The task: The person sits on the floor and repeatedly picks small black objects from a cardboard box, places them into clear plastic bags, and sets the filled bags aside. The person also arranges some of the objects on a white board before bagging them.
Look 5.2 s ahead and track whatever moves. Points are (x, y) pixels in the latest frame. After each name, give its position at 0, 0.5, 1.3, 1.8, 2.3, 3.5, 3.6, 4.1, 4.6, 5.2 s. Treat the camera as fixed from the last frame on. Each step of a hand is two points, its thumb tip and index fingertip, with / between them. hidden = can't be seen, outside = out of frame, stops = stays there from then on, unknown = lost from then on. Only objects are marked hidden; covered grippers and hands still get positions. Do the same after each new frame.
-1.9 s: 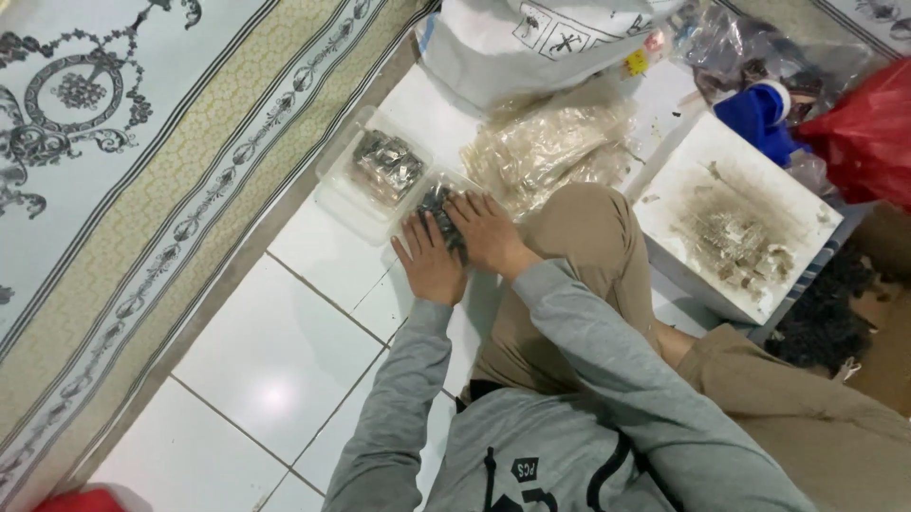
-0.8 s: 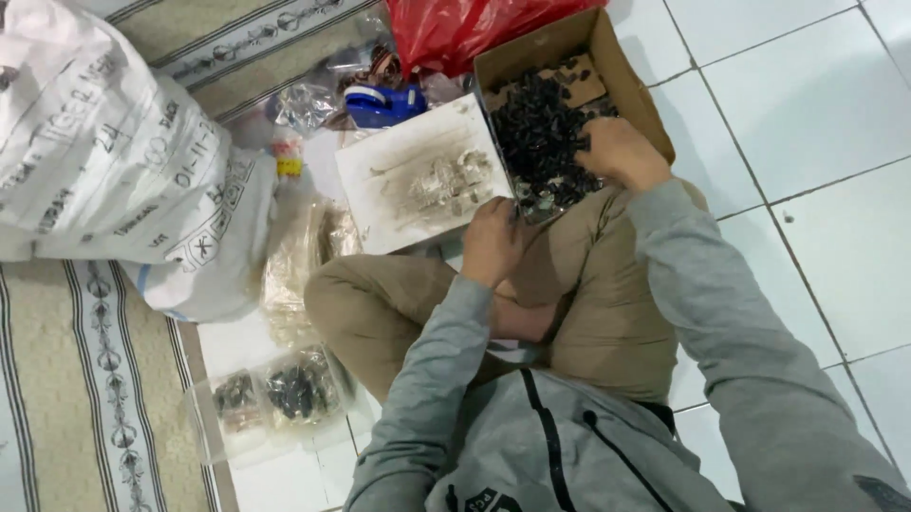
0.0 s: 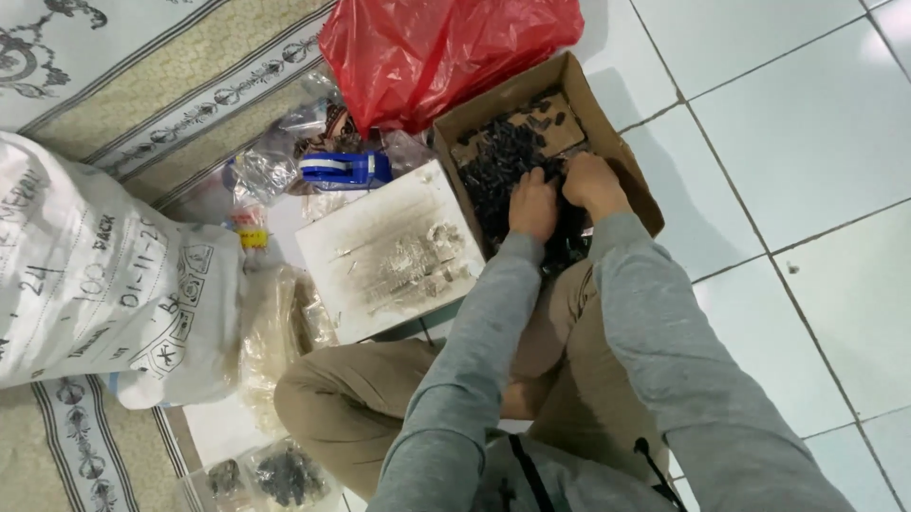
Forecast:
small black plastic piece: hidden (557, 179) (482, 225) (414, 289) (405, 259) (398, 224) (399, 223) (412, 203) (413, 205) (403, 210)
left hand: (545, 194)/(548, 187) (550, 185)/(555, 173) (478, 243)/(477, 230) (407, 314)/(408, 304) (395, 274)/(400, 264) (387, 229)/(391, 221) (385, 229)/(390, 220) (399, 214)/(404, 204) (393, 214)/(397, 204) (389, 216)/(390, 209)
right hand: (577, 185)/(572, 183) (569, 179)/(569, 181) (484, 226)/(486, 227) (419, 294)/(421, 289) (411, 269)/(408, 267) (390, 230)/(388, 229) (388, 231)/(386, 231) (407, 212)/(404, 203) (414, 205)/(412, 196) (405, 215)/(395, 213)

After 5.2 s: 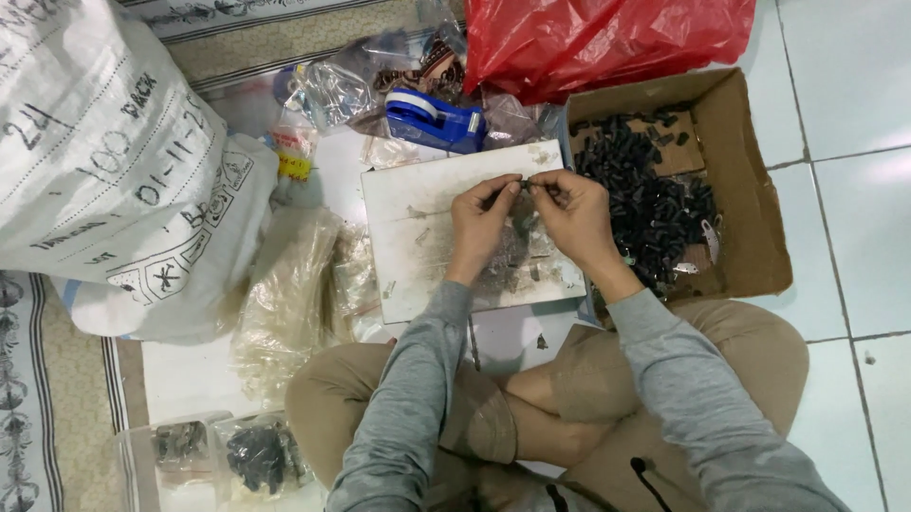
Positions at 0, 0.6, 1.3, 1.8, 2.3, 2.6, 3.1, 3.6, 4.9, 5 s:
small black plastic piece: (524, 182) (530, 183) (521, 179) (543, 164) stops
left hand: (517, 183)/(519, 175) (525, 183)/(526, 177) (512, 182)/(516, 176) (513, 179)/(511, 161) (539, 201)/(535, 165) (539, 202)/(535, 164) (541, 191)/(536, 170) (629, 245)/(631, 250) (630, 234)/(629, 231) (634, 236)/(630, 231)
right hand: (537, 187)/(528, 181) (537, 191)/(536, 184) (538, 187)/(530, 174) (546, 172)/(549, 163) (545, 170)/(548, 164) (545, 171)/(548, 164) (600, 176)/(616, 150) (661, 253)/(657, 242) (645, 228)/(644, 229) (641, 230)/(646, 233)

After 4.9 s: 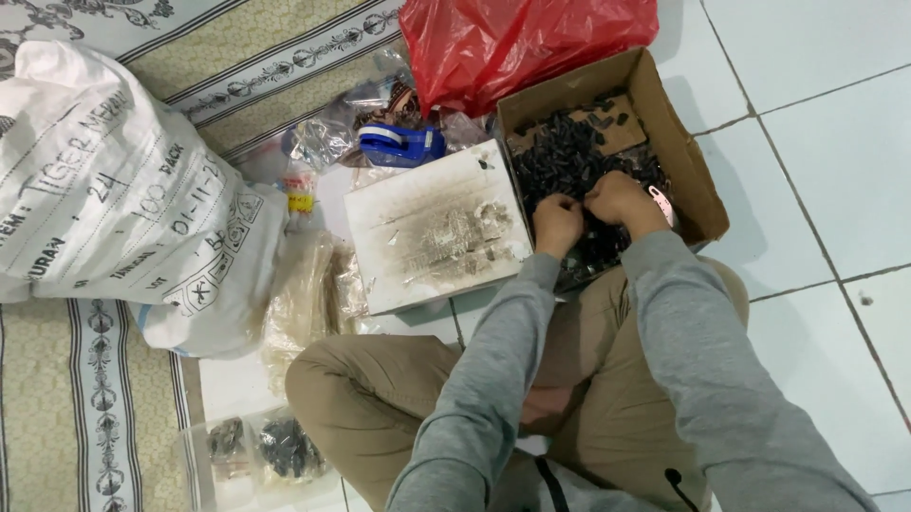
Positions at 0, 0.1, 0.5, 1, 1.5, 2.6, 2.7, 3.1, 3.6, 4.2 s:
small black plastic piece: hidden hidden (541, 180) (451, 198) (456, 192) (452, 191) (453, 191) (459, 186) (466, 162) (464, 164)
left hand: (575, 206)/(577, 205) (579, 208)/(579, 205) (534, 184)/(540, 177) (444, 202)/(450, 196) (445, 195)/(450, 190) (445, 193)/(449, 187) (445, 194)/(449, 186) (455, 194)/(454, 182) (466, 170)/(461, 163) (462, 170)/(461, 161)
right hand: (588, 199)/(595, 202) (590, 202)/(599, 206) (572, 172)/(570, 164) (464, 189)/(461, 178) (462, 186)/(460, 180) (453, 196)/(449, 190) (456, 197)/(455, 189) (467, 195)/(465, 182) (475, 208)/(475, 171) (470, 208)/(467, 169)

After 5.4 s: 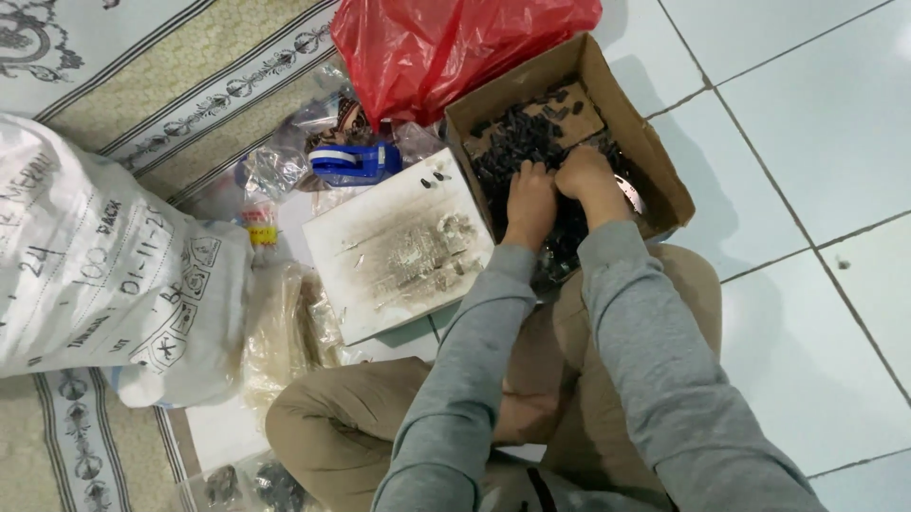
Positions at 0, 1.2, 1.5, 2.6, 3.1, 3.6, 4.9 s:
left hand: (543, 189)/(550, 184) (550, 192)/(557, 198) (543, 187)/(552, 193) (395, 242)/(396, 231) (395, 240)/(395, 228) (400, 242)/(401, 231) (394, 233)/(394, 224)
right hand: (564, 168)/(569, 175) (576, 173)/(576, 179) (582, 151)/(581, 155) (419, 231)/(418, 219) (413, 233)/(410, 225) (418, 237)/(413, 226) (405, 232)/(410, 227)

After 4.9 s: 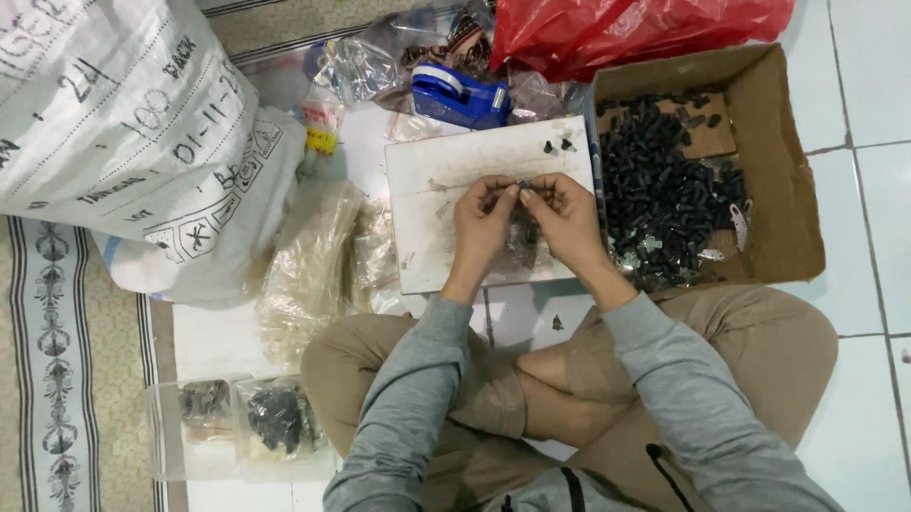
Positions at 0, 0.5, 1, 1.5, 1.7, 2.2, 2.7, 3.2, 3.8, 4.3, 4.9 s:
small black plastic piece: (520, 185) (524, 161) (528, 147) stops
left hand: (512, 188)/(513, 179) (517, 172)/(520, 158) (527, 158)/(526, 147) (526, 155)/(526, 145) (527, 156)/(526, 145) (565, 180)/(571, 162) (640, 184)/(642, 186) (651, 179)/(649, 178) (650, 174)/(646, 172) (662, 173)/(659, 166) (521, 186)/(530, 181)
right hand: (524, 190)/(528, 187) (532, 178)/(533, 161) (533, 194)/(532, 153) (534, 192)/(536, 152) (536, 195)/(538, 158) (589, 206)/(585, 192) (658, 184)/(655, 177) (660, 179)/(657, 177) (653, 183)/(643, 191) (668, 169)/(663, 171) (562, 181)/(553, 179)

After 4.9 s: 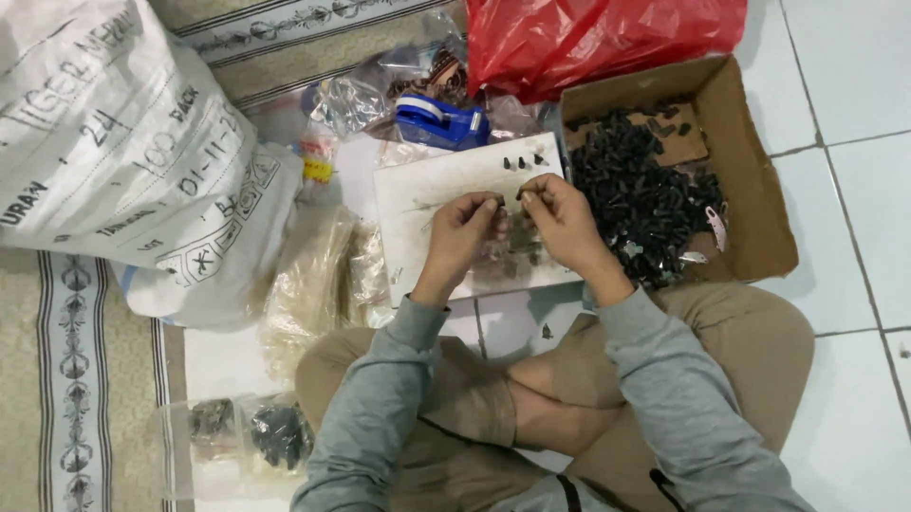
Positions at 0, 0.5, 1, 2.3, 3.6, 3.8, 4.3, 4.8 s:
small black plastic piece: (500, 201) (498, 196) (497, 198) (501, 199) (480, 171) (484, 167) stops
left hand: (491, 202)/(500, 197) (490, 198)/(495, 191) (487, 196)/(489, 189) (495, 196)/(498, 190) (481, 178)/(480, 164) (485, 175)/(485, 162) (486, 177)/(484, 166) (484, 188)/(476, 175)
right hand: (530, 195)/(521, 194) (508, 193)/(501, 197) (507, 192)/(501, 200) (511, 202)/(507, 207) (498, 216)/(495, 182) (498, 217)/(493, 176) (497, 218)/(492, 174) (504, 225)/(503, 188)

